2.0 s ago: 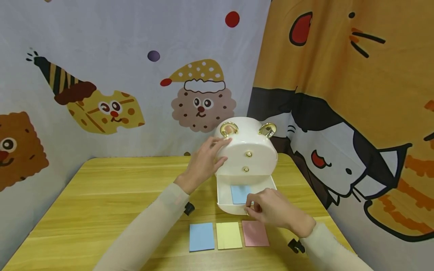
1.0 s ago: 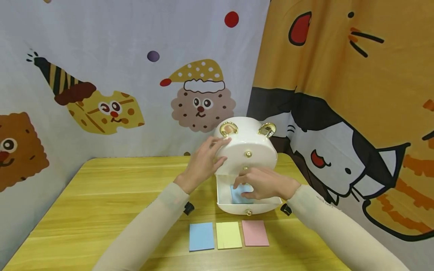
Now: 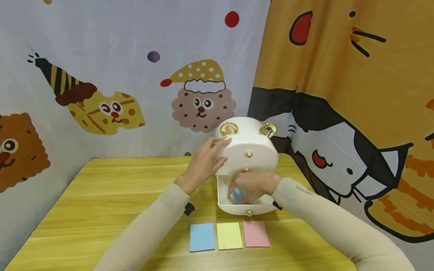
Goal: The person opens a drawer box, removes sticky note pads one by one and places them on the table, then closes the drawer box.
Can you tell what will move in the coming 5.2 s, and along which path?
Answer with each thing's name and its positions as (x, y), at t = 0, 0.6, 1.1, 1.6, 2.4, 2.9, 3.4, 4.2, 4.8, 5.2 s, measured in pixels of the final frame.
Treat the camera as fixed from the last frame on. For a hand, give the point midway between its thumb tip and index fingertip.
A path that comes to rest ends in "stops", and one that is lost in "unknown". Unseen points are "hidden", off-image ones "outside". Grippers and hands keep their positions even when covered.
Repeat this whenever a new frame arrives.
blue sticky note pad: (241, 195) (240, 196) (239, 197) (239, 196) (238, 194) (238, 192) (240, 191) (246, 190) (255, 197) (260, 206)
right hand: (238, 203) (239, 203) (239, 203) (239, 200) (235, 200) (235, 198) (235, 196) (243, 195) (250, 206) (254, 214)

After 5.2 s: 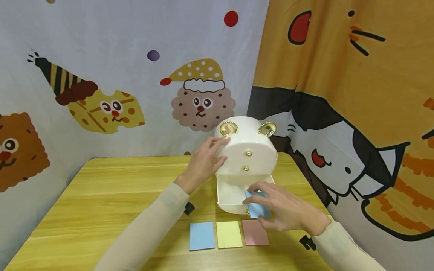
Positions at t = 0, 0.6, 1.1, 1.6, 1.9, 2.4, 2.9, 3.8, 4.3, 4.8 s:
blue sticky note pad: (258, 205) (261, 211) (263, 217) (266, 223) (269, 226) (274, 226) (278, 229) stops
right hand: (253, 213) (255, 219) (257, 225) (260, 232) (263, 234) (269, 235) (273, 235) (271, 228) (263, 222) (254, 216)

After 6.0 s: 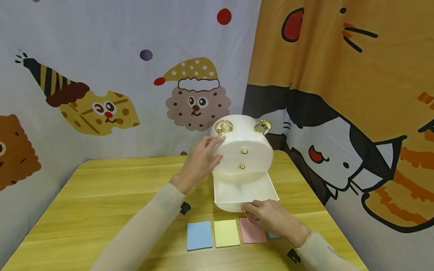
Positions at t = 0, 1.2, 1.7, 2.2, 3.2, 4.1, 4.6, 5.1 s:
white drawer with gold knob: (245, 193) (244, 189) (243, 187) (243, 184) (241, 181) stops
right hand: (246, 214) (245, 206) (243, 202) (242, 198) (240, 190) (239, 186) stops

